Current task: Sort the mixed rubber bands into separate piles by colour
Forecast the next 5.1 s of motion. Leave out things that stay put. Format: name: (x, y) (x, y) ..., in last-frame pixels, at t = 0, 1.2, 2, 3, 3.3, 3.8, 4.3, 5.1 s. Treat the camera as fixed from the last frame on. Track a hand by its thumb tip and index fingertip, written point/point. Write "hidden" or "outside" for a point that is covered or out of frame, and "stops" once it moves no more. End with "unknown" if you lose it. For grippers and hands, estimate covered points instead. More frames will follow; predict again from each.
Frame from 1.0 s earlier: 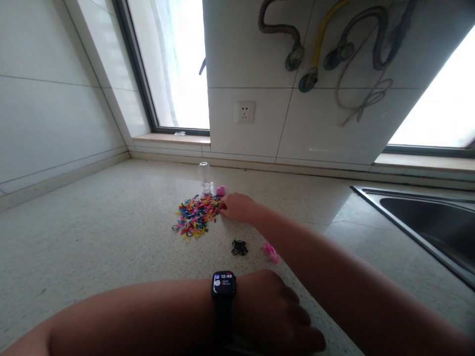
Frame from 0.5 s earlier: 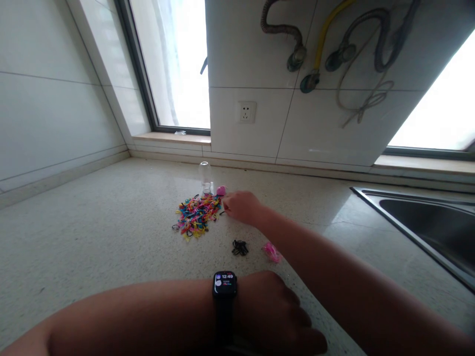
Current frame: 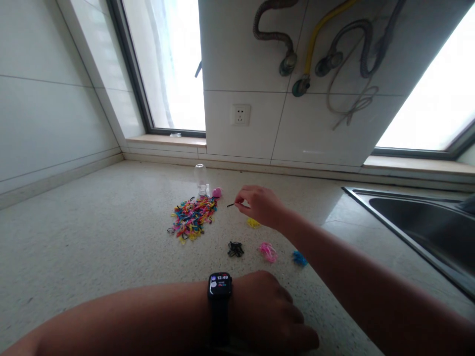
black rubber band: (231, 205) (269, 204) (240, 244) hidden hidden hidden hidden hidden
left hand: (305, 355)/(296, 338) (303, 351)/(296, 335) (303, 349)/(295, 338) (304, 348)/(293, 337) (302, 343)/(295, 334) (230, 200)/(233, 200) (209, 213)/(207, 211) (210, 206)/(206, 207)
right hand: (238, 205)/(238, 206) (273, 207)/(268, 212) (245, 244)/(244, 246) (288, 204)/(286, 207) (285, 205)/(283, 209) stops

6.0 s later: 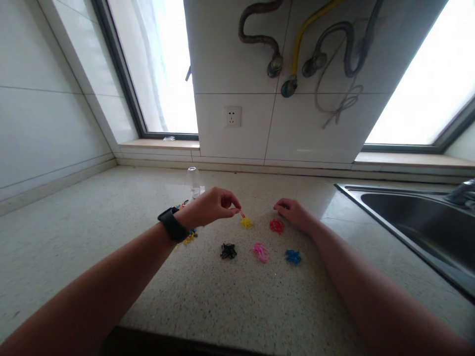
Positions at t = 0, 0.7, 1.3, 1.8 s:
red rubber band: (243, 215) (276, 221) (273, 224) hidden
left hand: (240, 212)/(239, 211) (273, 223)/(270, 227) (273, 226)/(270, 226) (265, 222)/(265, 221)

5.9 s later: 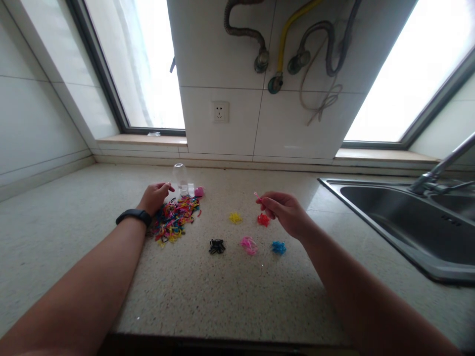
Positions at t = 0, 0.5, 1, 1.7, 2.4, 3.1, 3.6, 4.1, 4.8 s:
pink rubber band: (256, 196) (246, 230) (249, 240) hidden hidden hidden hidden hidden hidden
right hand: (262, 199)/(257, 205) (251, 230)/(249, 232) (252, 239)/(251, 242) (258, 215)/(262, 222) stops

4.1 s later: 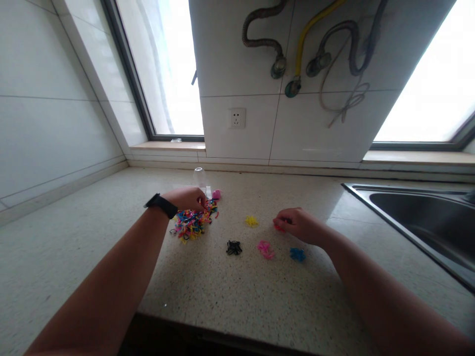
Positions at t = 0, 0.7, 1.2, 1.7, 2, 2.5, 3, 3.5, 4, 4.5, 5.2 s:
black rubber band: hidden hidden (223, 206) (236, 192) (229, 179) (233, 241) hidden hidden hidden hidden hidden
left hand: (205, 209)/(203, 205) (200, 206)/(197, 203) (219, 206)/(215, 208) (233, 193)/(230, 195) (226, 186)/(223, 187) (231, 240)/(230, 238) (227, 236)/(226, 232) (234, 187)/(226, 198) (224, 180)/(221, 190) (224, 179)/(221, 189) (236, 187)/(229, 198)
right hand: (276, 222)/(282, 229) (276, 218)/(280, 226) (276, 219)/(281, 227) (276, 219)/(280, 227) (276, 219)/(279, 226) (276, 220)/(279, 227) (276, 221)/(279, 228) (260, 226)/(259, 229) (223, 218)/(220, 217) (218, 215)/(220, 216) (274, 209)/(272, 208)

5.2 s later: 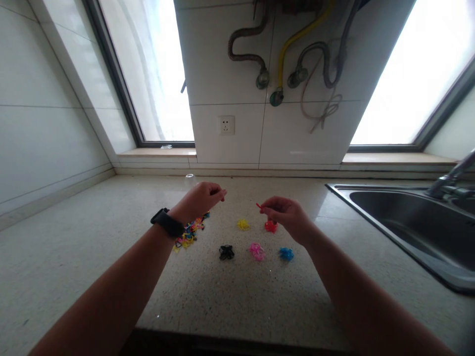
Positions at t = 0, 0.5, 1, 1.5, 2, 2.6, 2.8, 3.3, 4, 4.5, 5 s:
red rubber band: (259, 206) (264, 204) (262, 206) (259, 208) (266, 213) (271, 221) hidden hidden hidden hidden hidden
left hand: (227, 192)/(221, 203) (265, 277)/(249, 280) outside/(278, 346) outside/(277, 346) outside/(277, 347) outside/(277, 346) outside/(276, 346) outside/(276, 347) (217, 213)/(213, 214) (196, 215)/(194, 215) (197, 216)/(195, 216)
right hand: (263, 211)/(262, 210) (266, 208)/(267, 206) (264, 209)/(265, 208) (263, 211)/(264, 208) (270, 216)/(272, 214) (275, 220)/(274, 220) (276, 214)/(274, 214) (278, 204)/(274, 210) stops

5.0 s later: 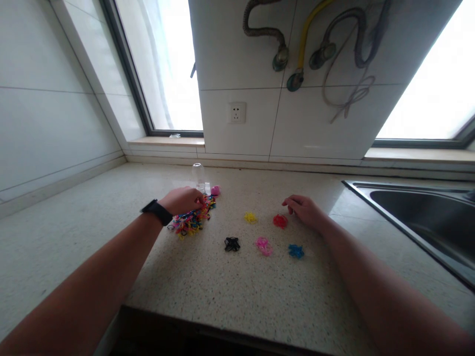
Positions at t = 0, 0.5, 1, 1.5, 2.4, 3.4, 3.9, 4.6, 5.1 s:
pink rubber band: hidden (209, 198) (245, 199) (267, 234) hidden hidden hidden hidden hidden
left hand: (203, 206)/(201, 206) (209, 199)/(206, 200) (248, 200)/(245, 205) (270, 236)/(266, 237) (272, 263)/(271, 261) (294, 351)/(270, 327) stops
right hand: (286, 201)/(283, 206) (285, 202)/(282, 207) (285, 202)/(282, 207) (284, 203)/(281, 208) (284, 203)/(281, 208) (241, 198)/(240, 200) (217, 208)/(219, 208) stops

